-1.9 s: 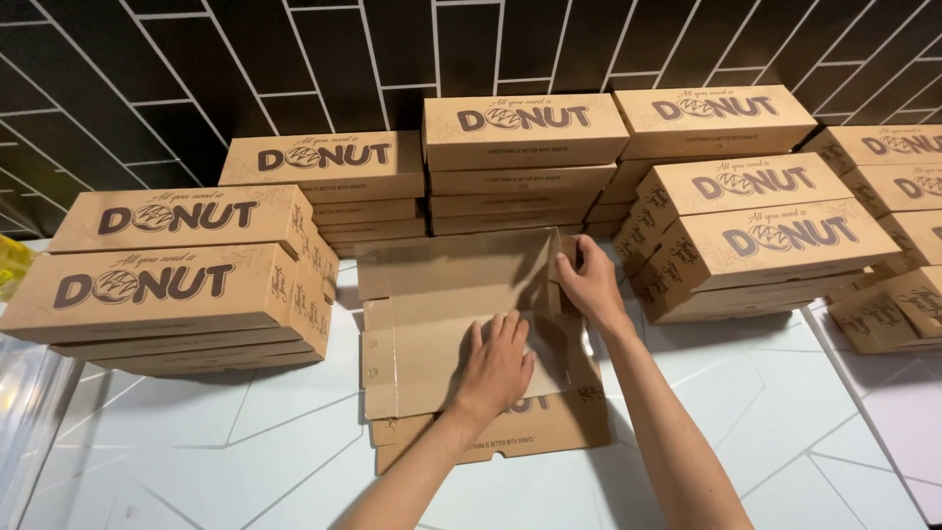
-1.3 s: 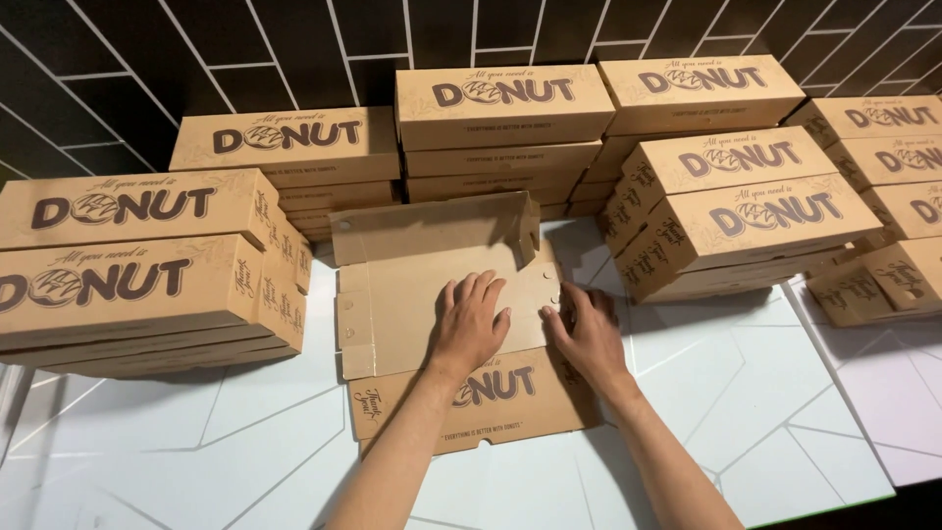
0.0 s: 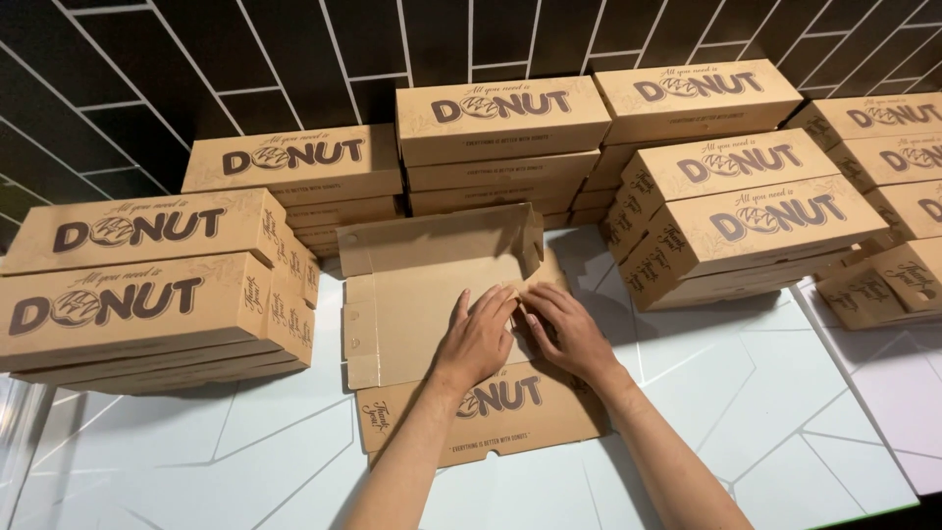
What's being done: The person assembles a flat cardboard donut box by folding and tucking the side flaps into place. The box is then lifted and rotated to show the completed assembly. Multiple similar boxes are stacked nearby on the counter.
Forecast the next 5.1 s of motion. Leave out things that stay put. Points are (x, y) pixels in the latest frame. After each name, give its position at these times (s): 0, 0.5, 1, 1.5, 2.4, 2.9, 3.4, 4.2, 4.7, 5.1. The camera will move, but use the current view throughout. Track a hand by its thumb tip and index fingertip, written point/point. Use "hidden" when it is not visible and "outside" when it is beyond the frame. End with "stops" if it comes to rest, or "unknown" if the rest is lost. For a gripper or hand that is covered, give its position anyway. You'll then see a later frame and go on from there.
left hand: (502, 330)/(516, 302) (501, 330)/(515, 298) (500, 330)/(515, 294) (501, 328)/(516, 296) (503, 329)/(518, 300) (504, 329)/(513, 309) (504, 330)/(516, 306) (503, 330)/(509, 322) (503, 330)/(510, 318) (504, 332)/(509, 329)
right hand: (528, 320)/(522, 297) (529, 316)/(518, 294) (527, 327)/(519, 311) (534, 326)/(528, 337) (557, 315)/(531, 312) (537, 326)/(527, 303) (530, 327)/(523, 301) (529, 327)/(523, 304) (524, 332)/(520, 303) (526, 328)/(524, 295)

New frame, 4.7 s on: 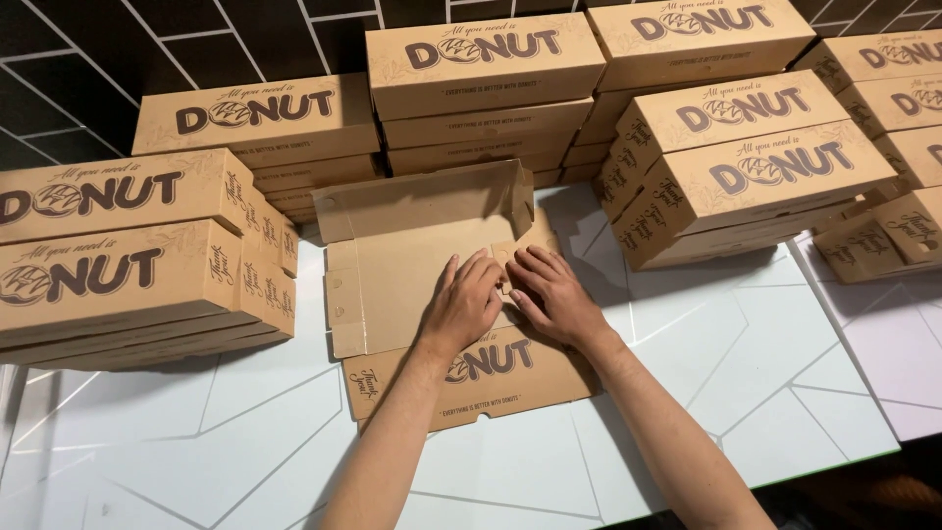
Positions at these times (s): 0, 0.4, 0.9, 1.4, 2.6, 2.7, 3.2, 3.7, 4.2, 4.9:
unfolded cardboard donut box: (428, 261) (429, 261) (430, 260) (429, 260) (425, 257) (425, 258) (425, 258) (429, 259) (432, 247) (428, 241)
left hand: (492, 293)/(500, 281) (493, 296)/(498, 293) (491, 291)/(508, 270) (491, 293)/(510, 264) (492, 297)/(497, 291) (504, 313)/(500, 283) (508, 323)/(497, 295) (505, 322)/(497, 295) (493, 291)/(488, 275) (492, 289)/(495, 268)
right hand: (514, 295)/(510, 265) (516, 291)/(514, 257) (520, 286)/(511, 264) (519, 287)/(516, 282) (531, 279)/(534, 278) (522, 297)/(527, 266) (530, 279)/(530, 264) (521, 208)/(521, 198) (534, 207)/(538, 173) (518, 313)/(515, 285)

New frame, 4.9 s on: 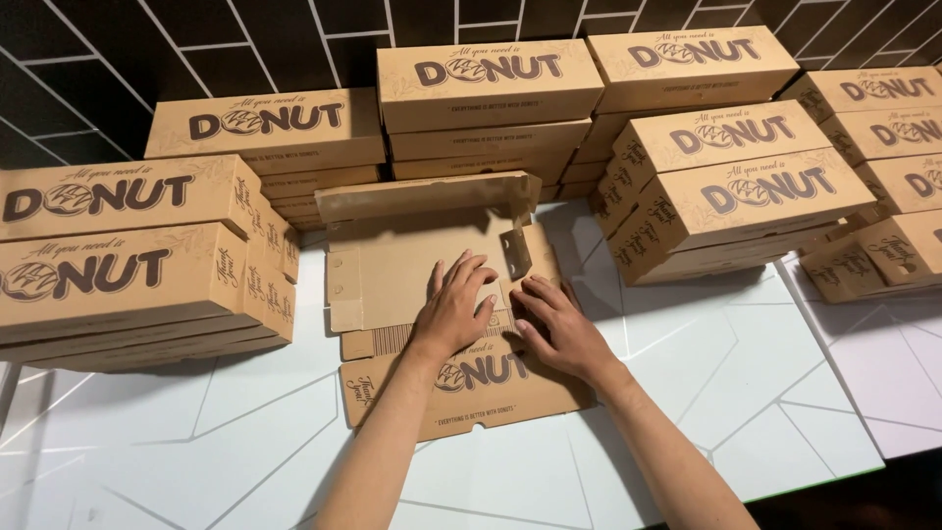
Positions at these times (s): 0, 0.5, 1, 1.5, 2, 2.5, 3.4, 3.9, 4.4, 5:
left hand: (493, 301)/(495, 280) (491, 305)/(505, 303) (491, 302)/(509, 290) (489, 305)/(510, 293) (490, 305)/(502, 299) (488, 302)/(510, 290) (487, 304)/(509, 291) (489, 303)/(509, 292) (490, 303)/(502, 298) (490, 306)/(458, 266)
right hand: (518, 324)/(515, 297) (524, 321)/(519, 291) (522, 327)/(515, 300) (527, 322)/(528, 320) (521, 321)/(514, 297) (524, 322)/(528, 324) (523, 313)/(515, 303) (525, 319)/(527, 324) (522, 321)/(514, 295) (523, 321)/(524, 301)

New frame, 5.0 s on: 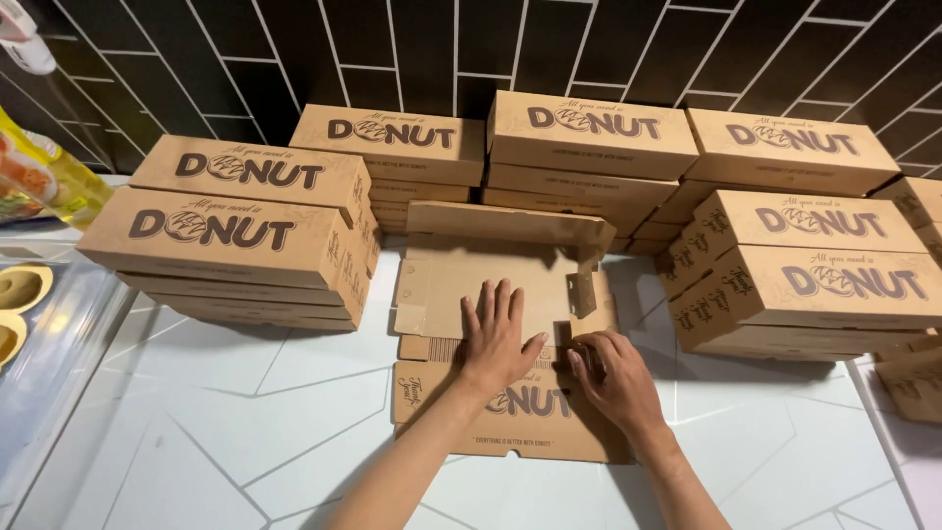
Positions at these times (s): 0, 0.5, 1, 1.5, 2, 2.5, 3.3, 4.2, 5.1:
unfolded cardboard donut box: (497, 274) (502, 334) (510, 340) stops
left hand: (544, 338)/(520, 295) (518, 405)/(523, 387) (452, 275)/(426, 263) (455, 281)/(456, 253) (457, 285)/(459, 256) (457, 288)/(460, 264) stops
right hand: (573, 360)/(577, 341) (533, 372)/(526, 338) (535, 387)/(535, 351) (472, 302)/(479, 262) (465, 287)/(464, 246) (462, 281)/(465, 242) (461, 279)/(465, 245) (460, 275)/(462, 239) (466, 285)/(466, 245)

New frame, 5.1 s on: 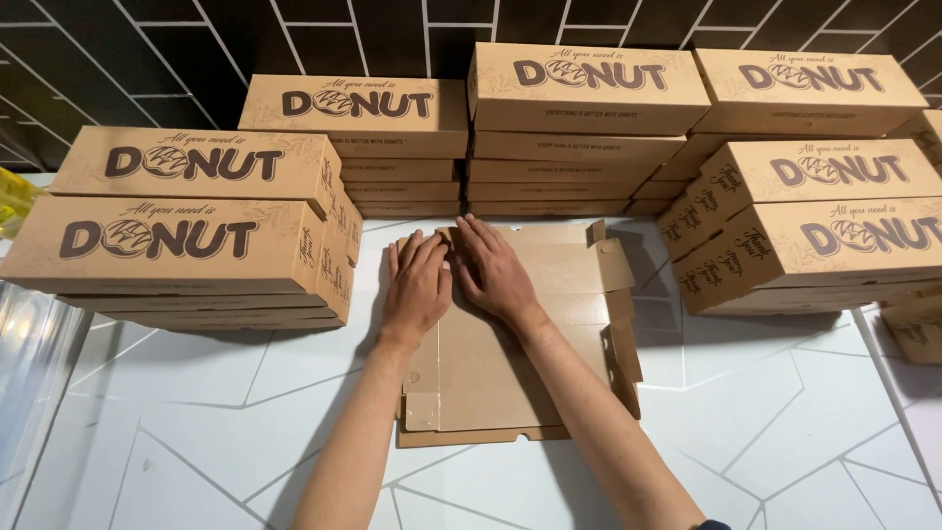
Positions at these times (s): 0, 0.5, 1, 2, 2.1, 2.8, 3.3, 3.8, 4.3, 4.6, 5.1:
left hand: (447, 266)/(449, 247) (445, 266)/(451, 250) (444, 268)/(455, 250) (447, 264)/(422, 238) (436, 257)/(412, 244) (448, 291)/(454, 270) (442, 291)/(449, 283) (441, 286)/(449, 264) (443, 288)/(442, 252) (445, 294)/(452, 289) (448, 287)/(450, 262)
right hand: (459, 267)/(455, 224) (454, 263)/(451, 230) (451, 264)/(449, 234) (471, 292)/(469, 248) (477, 294)/(470, 257) (466, 288)/(457, 249) (458, 298)/(450, 267) (458, 300)/(455, 286) (460, 301)/(458, 295) (455, 303)/(450, 269) (457, 297)/(460, 291)

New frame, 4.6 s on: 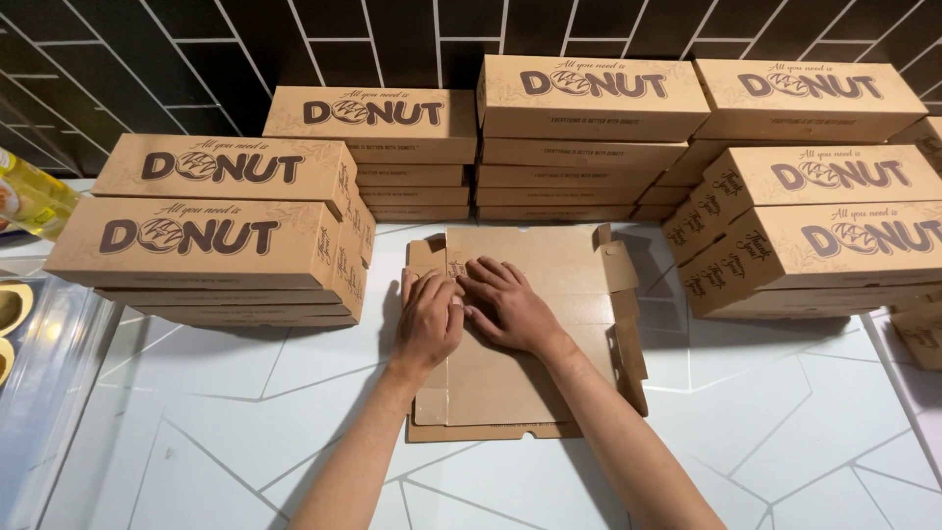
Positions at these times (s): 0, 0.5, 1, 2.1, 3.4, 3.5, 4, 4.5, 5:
unfolded cardboard donut box: (524, 322) (522, 323) (524, 322) (521, 320) (526, 286) stops
left hand: (455, 303)/(462, 299) (458, 296)/(461, 272) (459, 293)/(460, 268) (448, 253)/(439, 237) (468, 292)/(455, 262) (470, 301)/(460, 279) (458, 298)/(458, 272) (459, 300)/(459, 274) (459, 301)/(461, 282)
right hand: (465, 312)/(461, 278) (467, 306)/(470, 300) (475, 306)/(482, 309) (513, 324)/(519, 287) (498, 295)/(504, 260) (497, 296)/(504, 260) (479, 316)/(460, 282) (479, 310)/(469, 291) (481, 306)/(467, 276)

